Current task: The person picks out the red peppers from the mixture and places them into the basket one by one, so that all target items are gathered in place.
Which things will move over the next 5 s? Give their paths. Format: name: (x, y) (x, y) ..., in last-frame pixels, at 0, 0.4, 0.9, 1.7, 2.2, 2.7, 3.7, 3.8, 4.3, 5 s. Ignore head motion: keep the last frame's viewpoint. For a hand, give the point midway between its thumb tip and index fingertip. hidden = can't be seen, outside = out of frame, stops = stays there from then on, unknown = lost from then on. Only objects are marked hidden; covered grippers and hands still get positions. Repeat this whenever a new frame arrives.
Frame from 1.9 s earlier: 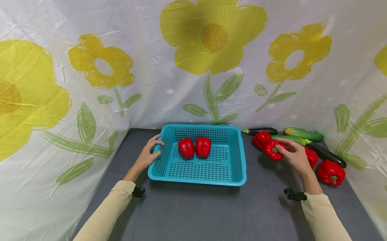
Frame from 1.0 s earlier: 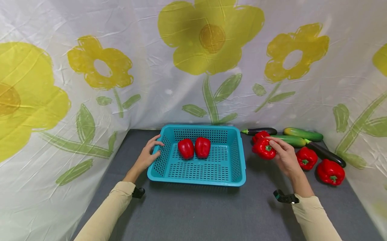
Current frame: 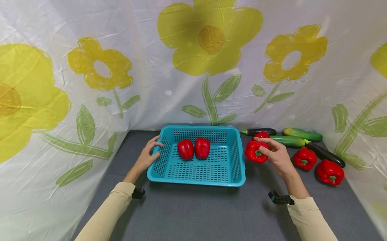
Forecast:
red bell pepper: (256, 152) (254, 157) (251, 156) (252, 152) (250, 148) (250, 142) (242, 140) (241, 140) (238, 141) (231, 143)
right hand: (250, 142) (249, 142) (244, 145) (246, 143) (245, 138) (243, 139) (234, 139) (234, 137) (230, 138) (227, 137)

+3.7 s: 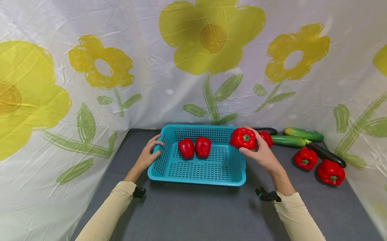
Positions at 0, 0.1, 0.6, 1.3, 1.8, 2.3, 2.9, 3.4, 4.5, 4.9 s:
red bell pepper: (243, 139) (242, 139) (239, 141) (232, 142) (227, 142) (223, 139) (220, 138) (219, 139) (219, 141) (221, 148)
right hand: (235, 138) (235, 137) (231, 138) (228, 137) (221, 137) (218, 131) (214, 129) (213, 131) (213, 133) (214, 129)

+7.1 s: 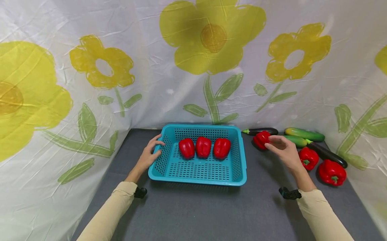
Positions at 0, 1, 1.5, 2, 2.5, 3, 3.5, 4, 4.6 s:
right hand: (260, 141) (255, 135) (255, 137) (256, 138) (257, 137) (258, 135) (258, 134) (256, 136) (253, 136)

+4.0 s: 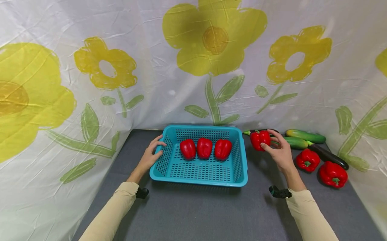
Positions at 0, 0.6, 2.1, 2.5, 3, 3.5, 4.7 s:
red bell pepper: (260, 140) (259, 141) (244, 146) (238, 146) (229, 143) (218, 144) (194, 149)
right hand: (257, 137) (254, 137) (239, 141) (233, 142) (224, 137) (212, 139) (189, 142)

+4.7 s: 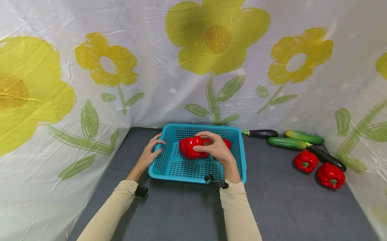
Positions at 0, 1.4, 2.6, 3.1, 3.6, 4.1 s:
red bell pepper: (193, 148) (187, 158) (186, 162) (184, 166) (180, 167) (180, 167)
right hand: (189, 141) (182, 152) (180, 156) (181, 156) (187, 149) (195, 146)

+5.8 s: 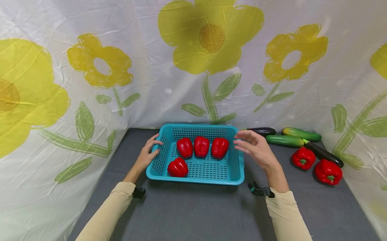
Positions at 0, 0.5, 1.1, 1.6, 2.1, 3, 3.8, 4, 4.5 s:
red bell pepper: (304, 158) (304, 158) (304, 158) (304, 158) (304, 158) (304, 158) (300, 158) (300, 158) (295, 154)
right hand: (231, 138) (245, 142) (266, 146) (280, 149) (290, 145) (290, 145) (286, 150) (287, 150) (287, 146)

